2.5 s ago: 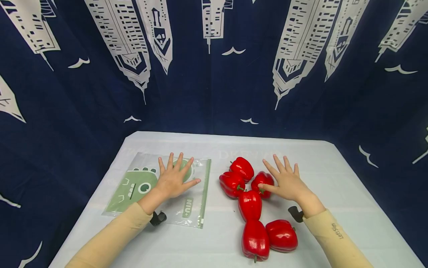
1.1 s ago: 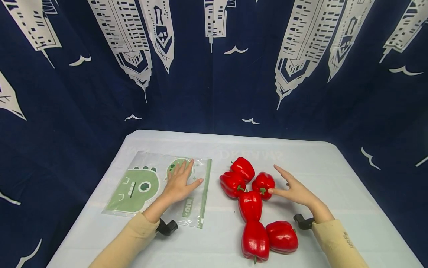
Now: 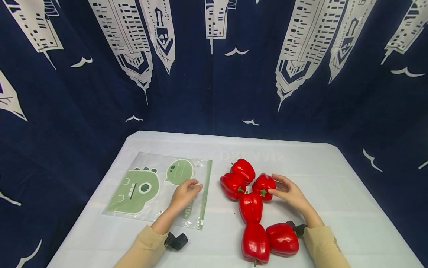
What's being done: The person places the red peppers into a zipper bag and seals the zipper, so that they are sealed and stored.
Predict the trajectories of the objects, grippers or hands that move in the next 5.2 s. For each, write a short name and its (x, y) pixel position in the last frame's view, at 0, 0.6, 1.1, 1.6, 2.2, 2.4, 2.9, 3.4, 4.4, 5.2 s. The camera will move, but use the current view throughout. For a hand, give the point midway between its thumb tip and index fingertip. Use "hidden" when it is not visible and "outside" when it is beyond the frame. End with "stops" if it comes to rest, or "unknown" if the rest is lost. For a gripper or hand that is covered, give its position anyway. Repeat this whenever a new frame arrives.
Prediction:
clear zipper bag with green dinosaur print: (160, 190) (160, 190) (160, 190) (160, 190) (161, 190) (161, 190) (161, 189) (161, 187) (163, 183) (165, 181)
left hand: (204, 183) (207, 190) (210, 192) (212, 195) (211, 196) (209, 196) (206, 193) (204, 189) (205, 185) (206, 182)

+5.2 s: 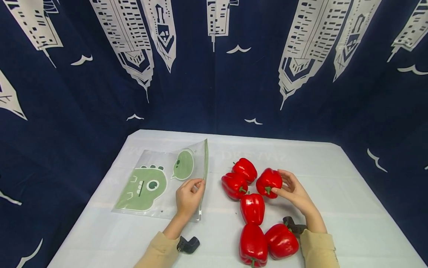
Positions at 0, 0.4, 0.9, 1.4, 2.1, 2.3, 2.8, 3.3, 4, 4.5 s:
clear zipper bag with green dinosaur print: (166, 181) (169, 180) (175, 178) (178, 177) (182, 176) (184, 176) (187, 175) stops
red bell pepper: (270, 183) (271, 181) (269, 177) (262, 173) (252, 170) (250, 170) (244, 168) (238, 167) (231, 165) (232, 165)
red bell pepper: (253, 245) (253, 245) (253, 245) (253, 245) (247, 245) (245, 245) (240, 245) (235, 245) (230, 245) (229, 244)
red bell pepper: (282, 241) (282, 241) (282, 241) (282, 241) (270, 239) (269, 238) (261, 235) (257, 235) (253, 234) (253, 233)
left hand: (208, 182) (209, 180) (213, 176) (216, 174) (219, 173) (220, 172) (222, 171) (223, 172) (222, 177) (221, 174)
right hand: (280, 179) (281, 178) (280, 174) (273, 170) (264, 168) (261, 167) (256, 165) (249, 166) (244, 164) (244, 164)

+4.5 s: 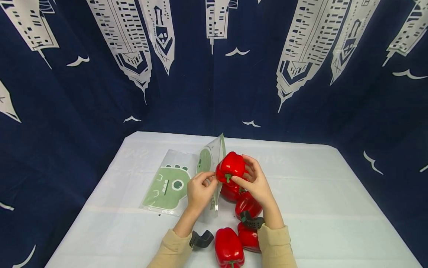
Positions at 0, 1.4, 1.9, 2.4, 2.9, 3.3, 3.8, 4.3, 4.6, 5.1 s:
red bell pepper: (231, 167) (227, 170) (224, 170) (220, 172) (197, 172) stops
left hand: (219, 176) (217, 171) (215, 171) (213, 170) (211, 169) stops
right hand: (243, 166) (240, 167) (239, 168) (239, 169) (241, 168) (246, 169) (250, 173) (248, 177) (245, 178) (243, 180)

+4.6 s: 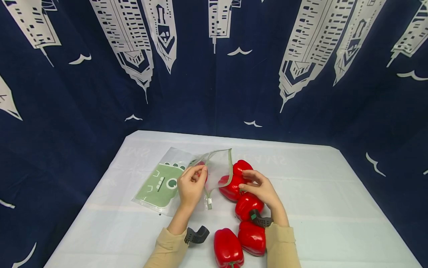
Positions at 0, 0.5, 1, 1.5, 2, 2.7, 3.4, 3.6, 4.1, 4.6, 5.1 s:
red bell pepper: (231, 188) (231, 188) (231, 188) (231, 188) (233, 188) (233, 186) (237, 181) (238, 180) (242, 177) (242, 174) (237, 174)
right hand: (246, 179) (244, 180) (243, 182) (243, 183) (244, 183) (245, 182) (250, 177) (251, 177) (256, 174) (258, 170) (252, 170)

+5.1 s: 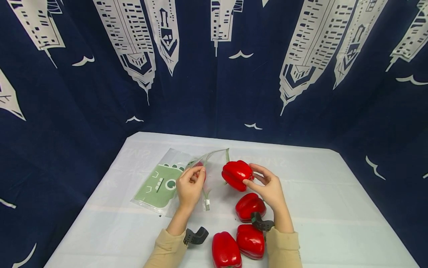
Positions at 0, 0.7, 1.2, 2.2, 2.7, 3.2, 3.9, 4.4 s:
red bell pepper: (237, 175) (229, 176) (225, 177) (217, 177) stops
right hand: (252, 172) (244, 172) (239, 174) (236, 175) (244, 173) (250, 173) (257, 176) (257, 186)

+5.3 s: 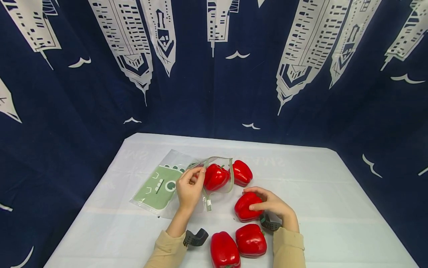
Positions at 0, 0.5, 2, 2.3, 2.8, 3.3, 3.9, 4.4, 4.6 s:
red bell pepper: (249, 206) (250, 200) (248, 180) (241, 181) (233, 182) (227, 184) (222, 187) stops
right hand: (251, 198) (253, 192) (253, 174) (246, 174) (237, 175) (231, 177) (227, 180) (224, 185) (225, 186)

